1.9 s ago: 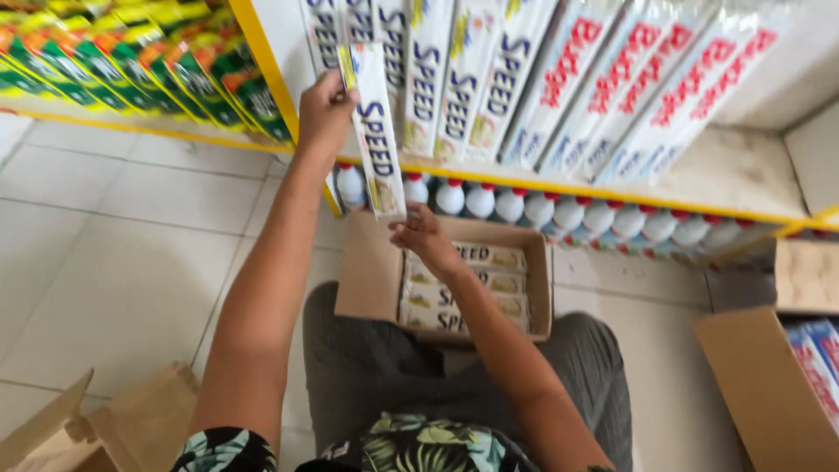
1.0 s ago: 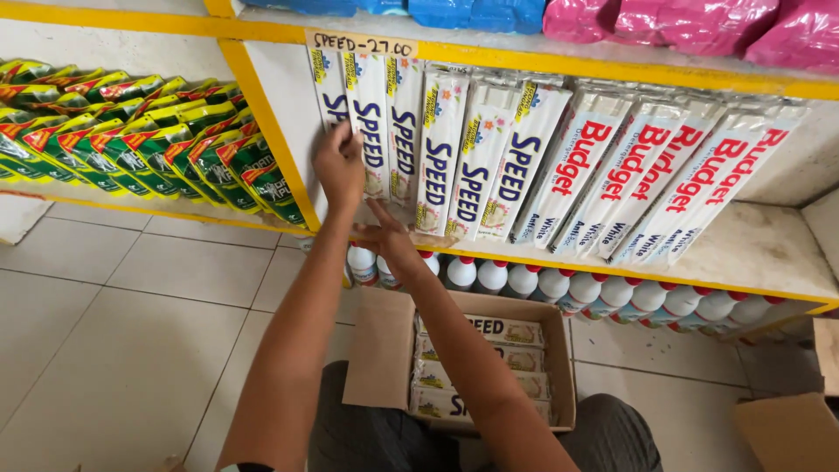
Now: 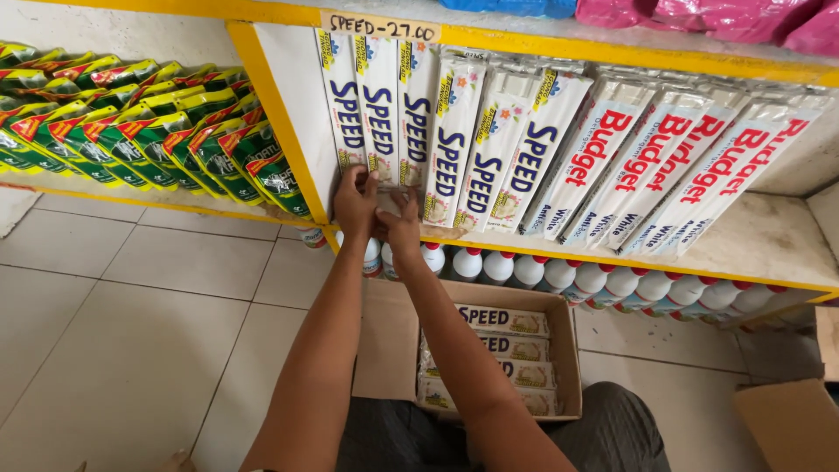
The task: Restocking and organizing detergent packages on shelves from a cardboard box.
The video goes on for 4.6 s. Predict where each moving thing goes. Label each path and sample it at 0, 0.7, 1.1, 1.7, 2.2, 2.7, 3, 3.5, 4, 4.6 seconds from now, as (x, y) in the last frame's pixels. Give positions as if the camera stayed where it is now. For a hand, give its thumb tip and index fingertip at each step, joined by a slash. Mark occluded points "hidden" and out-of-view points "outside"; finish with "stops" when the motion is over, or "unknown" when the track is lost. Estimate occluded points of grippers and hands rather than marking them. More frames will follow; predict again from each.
white Speed detergent bar pack: (380, 115) (400, 195) stops
white Speed detergent bar pack: (488, 345) (488, 345) (488, 345) (484, 353) (488, 360) (488, 347) (499, 338) (500, 334) (493, 342) (496, 371)
left hand: (375, 172)/(366, 168) (454, 352)/(455, 336) (458, 379)/(451, 344) (452, 376)/(446, 351) (447, 350)/(440, 341) (424, 334)/(419, 320) (415, 330)/(413, 324) (408, 316)/(416, 316) (461, 324)/(459, 318) (485, 344)/(481, 339)
right hand: (381, 211)/(410, 186) (470, 345)/(469, 335) (504, 377)/(506, 351) (516, 371)/(518, 350) (535, 351)/(536, 333) (543, 332)/(528, 331) (563, 332)/(548, 333) (561, 331)/(545, 331) (517, 344)/(503, 337) (503, 367)/(507, 366)

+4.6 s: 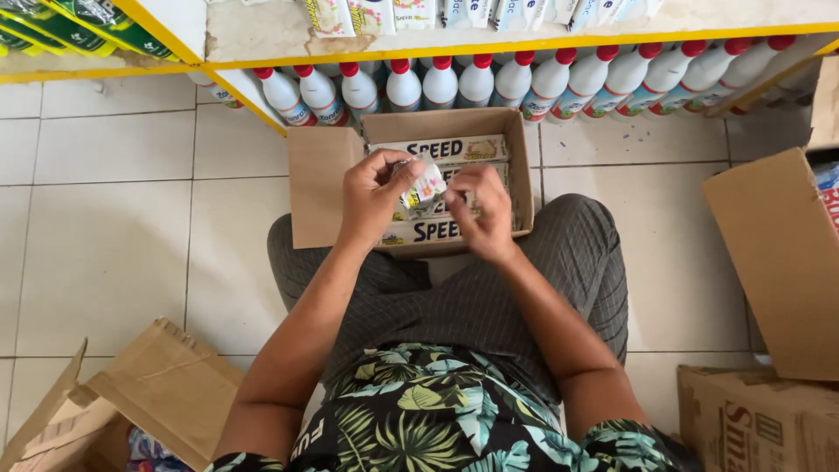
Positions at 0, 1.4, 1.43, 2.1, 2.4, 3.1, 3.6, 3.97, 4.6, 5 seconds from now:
white Speed detergent bar pack: (419, 191) (237, 9) outside outside outside outside stops
white Speed detergent bar pack: (438, 231) (438, 231) (438, 231) (438, 231) (438, 231) (438, 231) (438, 231) (447, 213) (433, 184) (427, 163)
left hand: (417, 167)/(414, 163) outside outside outside outside (315, 28)/(305, 31) (432, 224)/(428, 200) (426, 217)/(418, 215) (407, 188)/(400, 174) (371, 129)/(371, 130)
right hand: (443, 190)/(447, 188) (365, 133)/(359, 118) (356, 123)/(352, 103) (291, 55)/(300, 5) (281, 44)/outside (391, 135)/(383, 122) (487, 222)/(478, 208) (480, 222)/(477, 205) (476, 186)/(479, 177) (474, 174)/(472, 172)

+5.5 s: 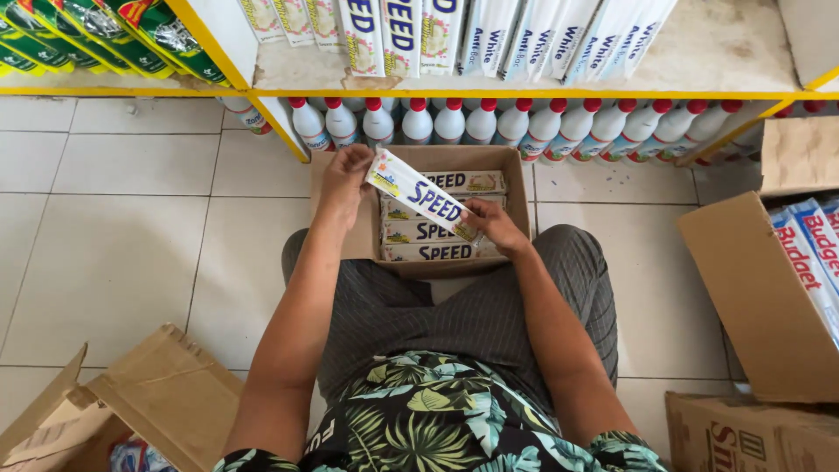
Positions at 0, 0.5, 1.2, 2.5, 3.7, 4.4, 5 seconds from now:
white Speed detergent bar pack: (426, 197) (373, 178) outside outside hidden outside outside
white Speed detergent bar pack: (435, 232) (435, 232) (435, 232) (435, 232) (435, 232) (435, 232) (440, 208)
left hand: (366, 157)/(367, 158) (361, 154)/(357, 135) outside (287, 22)/outside (416, 207)/(409, 210) (407, 227)/(404, 215) (412, 232)/(405, 223)
right hand: (460, 214)/(456, 218) (423, 203)/(418, 203) (282, 76)/(281, 15) (309, 94)/(298, 59) (471, 231)/(472, 212) (467, 157)/(474, 144) (459, 167)/(475, 152)

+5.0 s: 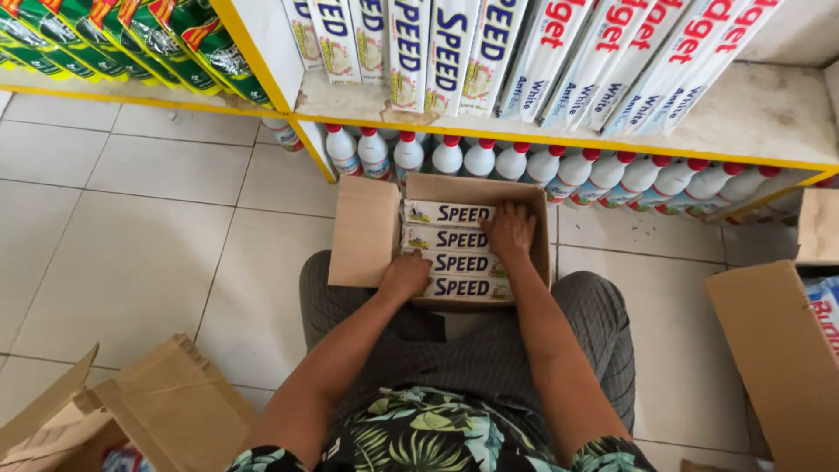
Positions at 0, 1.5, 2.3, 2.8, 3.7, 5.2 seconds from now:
white Speed detergent bar pack: (460, 264) (447, 216) (468, 246) (464, 246) (410, 172) outside
left hand: (429, 281)/(423, 272) (432, 191)/(417, 170) (459, 213)/(456, 215) (453, 216)/(452, 223) (393, 148)/(393, 137) (287, 47)/(276, 28)
right hand: (482, 222)/(500, 208) (461, 248)/(457, 243) (471, 230)/(468, 221) (481, 227)/(487, 220) (438, 239)/(435, 225) (312, 48)/(311, 29)

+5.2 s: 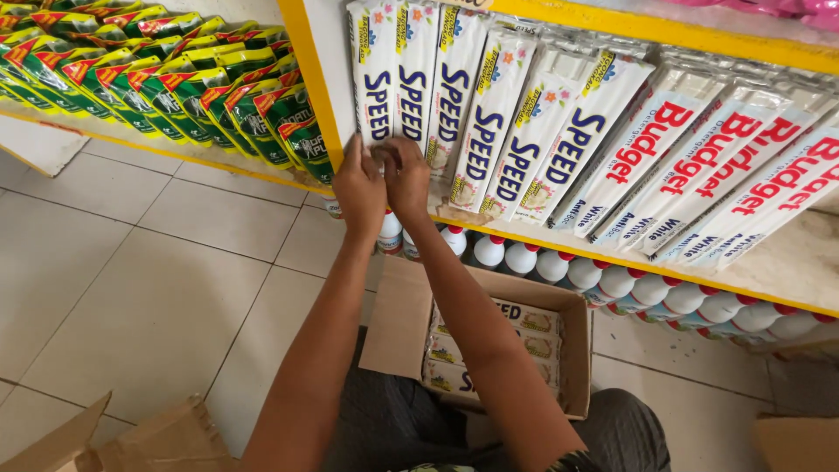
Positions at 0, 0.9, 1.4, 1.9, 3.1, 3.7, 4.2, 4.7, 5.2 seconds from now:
white Speed detergent bar pack: (376, 92) (371, 88) (377, 99) (350, 105) hidden (416, 160) stops
white Speed detergent bar pack: (498, 312) (498, 312) (498, 312) (498, 312) (498, 312) (500, 312) (504, 308) (503, 294) (504, 288)
left hand: (368, 153)/(361, 135) (391, 170)/(367, 152) (400, 187)/(378, 162) (414, 192)/(383, 164) (461, 368)/(451, 327) (475, 295)/(458, 283) (476, 300)/(462, 282) (458, 288)/(449, 278) (461, 250)/(461, 244)
right hand: (389, 154)/(392, 139) (386, 179)/(384, 166) unknown

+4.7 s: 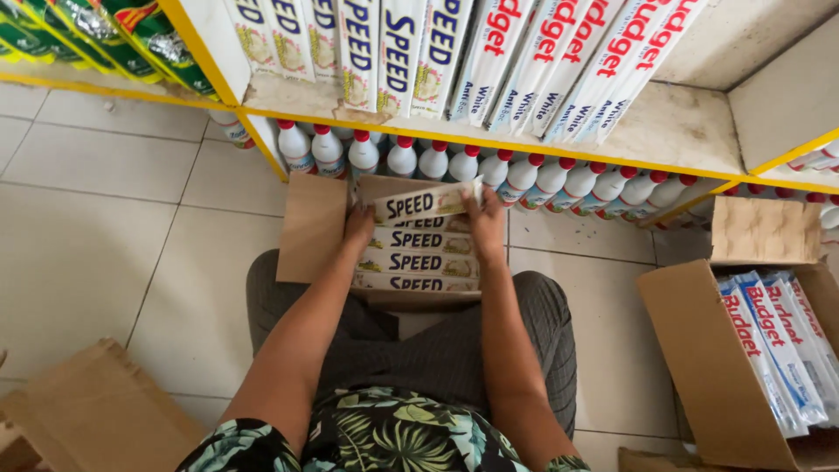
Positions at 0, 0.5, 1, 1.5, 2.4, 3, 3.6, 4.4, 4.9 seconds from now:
white Speed detergent bar pack: (414, 205) (403, 190) (389, 236) (381, 249) (314, 39) (303, 8) (323, 3) (327, 67) hidden
left hand: (373, 207)/(366, 200) (350, 150)/(353, 147) (397, 185)/(394, 198) (391, 198)/(384, 192) outside/(265, 0) outside (304, 57)/(302, 54) (358, 183)/(358, 176) (381, 258)/(372, 230)
right hand: (465, 194)/(464, 190) (465, 223)/(468, 206) (400, 252)/(394, 238) (396, 235)/(393, 216) (377, 184)/(380, 173) (291, 138)/(290, 104) (299, 133)/(301, 89) (412, 235)/(408, 222) (446, 252)/(455, 228)

